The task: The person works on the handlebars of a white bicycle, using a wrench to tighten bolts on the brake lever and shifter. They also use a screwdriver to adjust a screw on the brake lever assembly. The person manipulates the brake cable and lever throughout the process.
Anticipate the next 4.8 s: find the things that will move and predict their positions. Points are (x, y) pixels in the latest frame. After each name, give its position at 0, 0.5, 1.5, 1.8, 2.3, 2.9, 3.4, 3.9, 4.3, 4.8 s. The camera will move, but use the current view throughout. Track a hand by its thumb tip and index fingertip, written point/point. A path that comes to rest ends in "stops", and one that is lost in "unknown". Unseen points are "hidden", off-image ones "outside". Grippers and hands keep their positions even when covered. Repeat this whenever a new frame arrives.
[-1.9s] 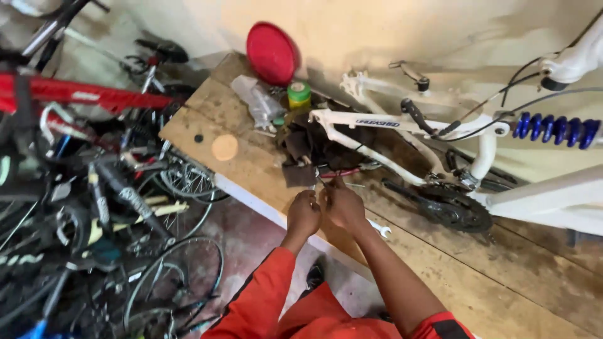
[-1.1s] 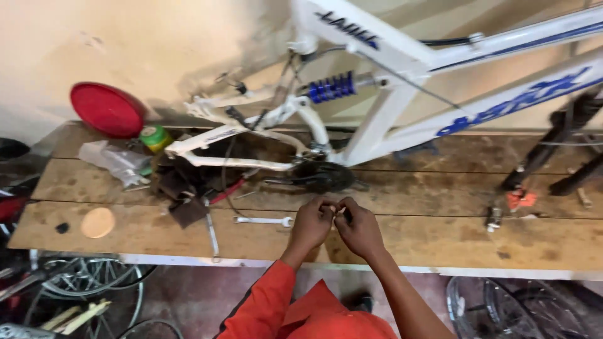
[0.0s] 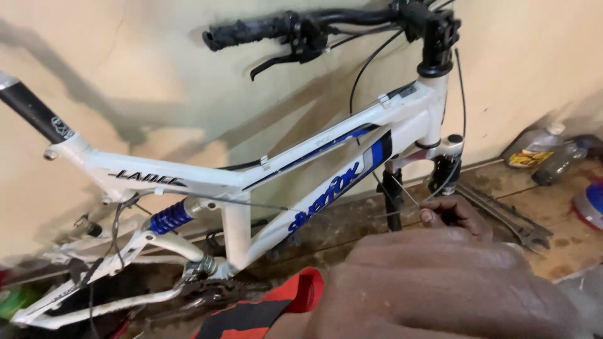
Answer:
black-handled screwdriver: (424, 211) (551, 55) outside (519, 15) (473, 39) (497, 41) (523, 150) (467, 203) (486, 215) (468, 229)
small black stem cap: (441, 17) (441, 17) (441, 17) (441, 17) (433, 14) (436, 1) (433, 102) (443, 193) (454, 216) (442, 220)
left hand: (439, 331)/(448, 331) (488, 59)/(469, 88) (458, 29)/(448, 7) (458, 32)/(449, 7) (455, 30)/(448, 1) outside (434, 98)/(448, 85) (435, 187)/(445, 195) (447, 209)/(454, 216) (432, 214)/(437, 224)
right hand: (424, 212)/(425, 206) (560, 50)/(549, 46) outside (507, 12)/(506, 7) (464, 58)/(462, 40) (481, 39)/(484, 35) (525, 145)/(508, 136) (451, 195)/(452, 180) (470, 196)/(463, 204) (451, 221)/(454, 211)

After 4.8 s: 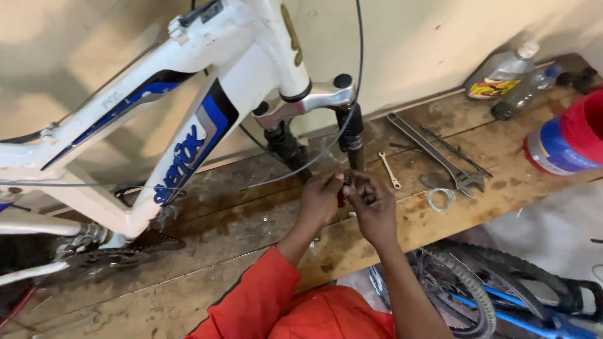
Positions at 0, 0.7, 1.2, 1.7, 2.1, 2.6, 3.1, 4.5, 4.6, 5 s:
black-handled screwdriver: (367, 196) (421, 180) (381, 206) (337, 236) (311, 253) (267, 263) (255, 255) hidden hidden hidden
small black stem cap: (347, 182) (424, 172) (416, 160) (416, 160) (416, 160) (416, 160) hidden hidden hidden hidden
folding hex multi-tool: (307, 234) (307, 234) (307, 234) (307, 234) (304, 238) (260, 240) (262, 240) (264, 230) stops
left hand: (339, 174)/(347, 184) (362, 198)/(366, 198) (348, 198)/(352, 208) (310, 210)/(309, 211) (289, 228)/(293, 224) (250, 229)/(255, 228) (253, 227)/(257, 224) outside outside unknown
right hand: (349, 187)/(354, 174) (427, 173)/(425, 175) (387, 191)/(391, 185) (339, 216)/(340, 224) (320, 238)/(314, 233) (265, 243)/(263, 239) (267, 237)/(266, 234) (212, 127)/(271, 86) (215, 126)/(273, 86) (231, 116)/(287, 83)

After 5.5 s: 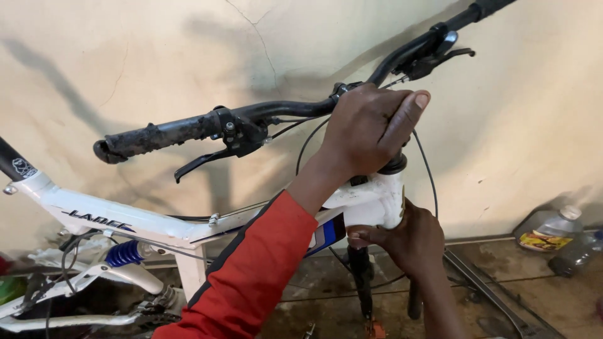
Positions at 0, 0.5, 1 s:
black bicycle handlebar with brake levers: (349, 97) (361, 86) (368, 74)
left hand: (418, 89)/(406, 132) (428, 94)/(399, 131) (429, 83)/(401, 127)
right hand: (354, 234)/(391, 220) (351, 238)/(396, 232) (354, 237)/(387, 221)

